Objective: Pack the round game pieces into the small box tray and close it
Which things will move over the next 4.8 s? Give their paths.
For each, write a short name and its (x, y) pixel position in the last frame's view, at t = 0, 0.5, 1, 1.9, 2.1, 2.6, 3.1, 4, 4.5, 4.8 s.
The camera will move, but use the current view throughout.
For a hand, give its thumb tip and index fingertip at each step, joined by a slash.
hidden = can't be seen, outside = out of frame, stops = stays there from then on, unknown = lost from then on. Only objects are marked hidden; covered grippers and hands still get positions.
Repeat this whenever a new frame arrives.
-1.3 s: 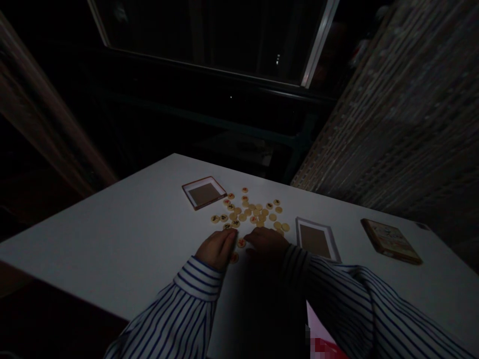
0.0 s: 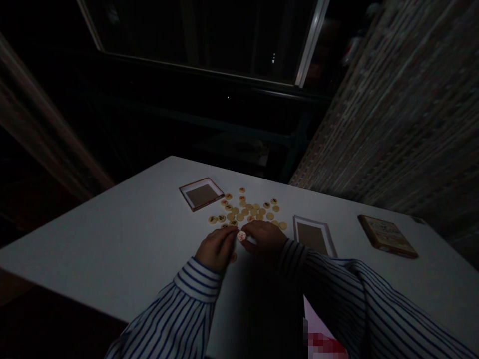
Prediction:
round wooden game piece with red character: (242, 236) (258, 230) (281, 230) (324, 233) (331, 233) stops
left hand: (233, 236)/(237, 229) (248, 234)/(251, 224) (270, 232)/(271, 223) (319, 228)/(314, 222) (326, 227)/(322, 222) (322, 232)/(322, 233) (326, 236)/(325, 236) (330, 236)/(325, 234) (327, 235)/(322, 234) (323, 235)/(317, 230)
right hand: (243, 240)/(243, 234) (258, 235)/(254, 227) (280, 236)/(275, 227) (319, 240)/(315, 228) (325, 240)/(321, 227) (326, 239)/(318, 236) (329, 242)/(324, 236) stops

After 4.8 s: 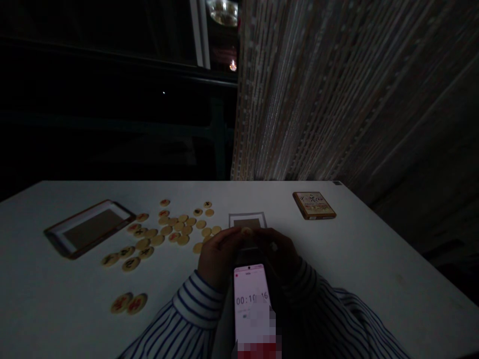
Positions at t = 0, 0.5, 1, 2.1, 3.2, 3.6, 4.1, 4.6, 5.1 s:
round wooden game piece with red character: (247, 232) (248, 233) (249, 234) (249, 234) (250, 234) (251, 235) (257, 230) (266, 230) (265, 236)
left hand: (245, 235)/(243, 230) (251, 235)/(248, 229) (251, 239)/(251, 232) (248, 236)/(245, 230) (250, 238)/(248, 234) (250, 238)/(250, 236) (234, 237)/(235, 233) (231, 242)/(232, 233) (230, 243)/(232, 233)
right hand: (256, 241)/(250, 233) (256, 241)/(251, 232) (256, 240)/(251, 233) (257, 240)/(252, 234) (254, 242)/(250, 234) (254, 242)/(247, 238) (259, 237)/(256, 226) (268, 236)/(265, 230) (265, 242)/(263, 236)

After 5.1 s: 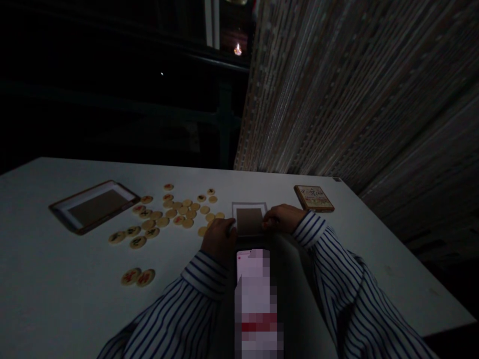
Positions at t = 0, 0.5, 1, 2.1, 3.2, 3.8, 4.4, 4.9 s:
left hand: (233, 228)/(234, 220) (233, 228)/(234, 220) (233, 229)/(235, 221) (233, 228)/(235, 221) (233, 229)/(234, 221) (233, 228)/(234, 220) (260, 236)/(267, 233) (262, 238)/(269, 233)
right hand: (266, 230)/(264, 224) (265, 231)/(265, 226) (266, 231)/(265, 223) (267, 232)/(262, 228) (269, 232)/(262, 231) (271, 227)/(265, 223) (272, 221)/(270, 222) (272, 222)/(269, 223)

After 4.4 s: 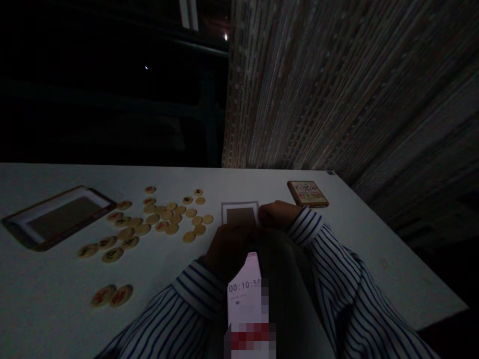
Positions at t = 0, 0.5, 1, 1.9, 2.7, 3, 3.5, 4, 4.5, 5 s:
left hand: (251, 238)/(259, 234) (254, 240)/(261, 234) (253, 242)/(261, 234) (252, 236)/(258, 233) (220, 244)/(223, 236) (223, 245)/(227, 237) (222, 245)/(224, 235) (194, 254)/(198, 246) (79, 285)/(93, 274) (68, 315)/(82, 295)
right hand: (265, 221)/(263, 222) (264, 222)/(261, 223) (264, 222)/(262, 223) (265, 219)/(263, 222) (267, 242)/(264, 226) (265, 240)/(263, 226) (265, 238)/(264, 225) (272, 225)/(270, 224) (256, 227)/(253, 226) (210, 240)/(211, 240)

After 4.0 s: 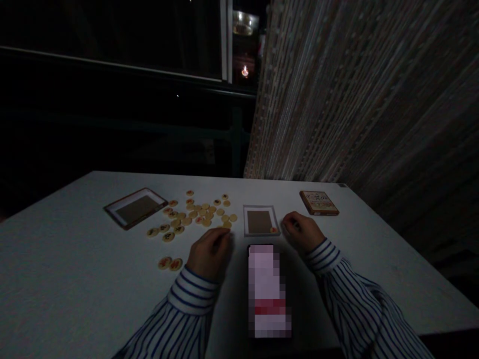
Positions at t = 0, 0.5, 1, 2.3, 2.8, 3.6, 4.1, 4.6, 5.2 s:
round wooden game piece with red character: (165, 262) (165, 262) (165, 262) (166, 266) (160, 264) (174, 249) (193, 242) (222, 230) (248, 213)
left hand: (228, 236)/(230, 232) (165, 243)/(167, 241) (151, 266)/(155, 258) (165, 273)/(168, 261) (160, 269)/(162, 258) (173, 258)/(174, 243) (192, 250)/(195, 236) (223, 235)/(223, 225) (249, 217)/(249, 208)
right hand: (286, 223)/(284, 223) (273, 222)/(271, 222) (240, 228)/(239, 229) (177, 267)/(174, 263) (184, 258)/(175, 258) (209, 243)/(196, 238) (231, 230)/(220, 224) (249, 215)/(240, 215) (265, 205)/(256, 205)

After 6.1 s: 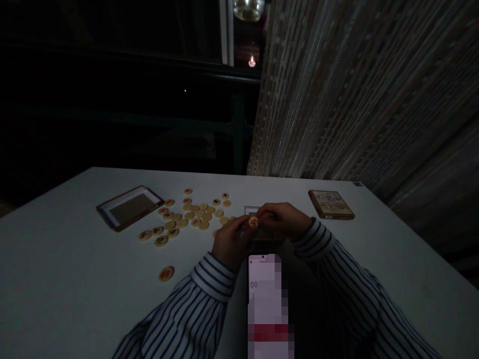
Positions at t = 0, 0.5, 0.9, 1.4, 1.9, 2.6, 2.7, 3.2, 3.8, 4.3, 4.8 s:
round wooden game piece with red character: (253, 222) (256, 224) (253, 221) (254, 223) (253, 222) (252, 221) (252, 220) (252, 220) (264, 218) (271, 227) (269, 232)
left hand: (255, 226)/(254, 219) (252, 225)/(253, 220) (253, 223)/(250, 218) (253, 222)/(251, 220) (252, 222)/(249, 217) (251, 222)/(249, 218) (251, 222)/(249, 218) (252, 222)/(250, 218) (246, 229)/(244, 223) (246, 234)/(248, 226) (246, 234)/(248, 226)
right hand: (259, 223)/(256, 221) (258, 224)/(256, 222) (257, 222)/(254, 220) (258, 223)/(253, 221) (257, 222)/(253, 218) (257, 221)/(251, 218) (255, 225)/(250, 218) (252, 229)/(249, 218) (267, 223)/(260, 216) (273, 231)/(270, 228) (270, 234)/(270, 235)

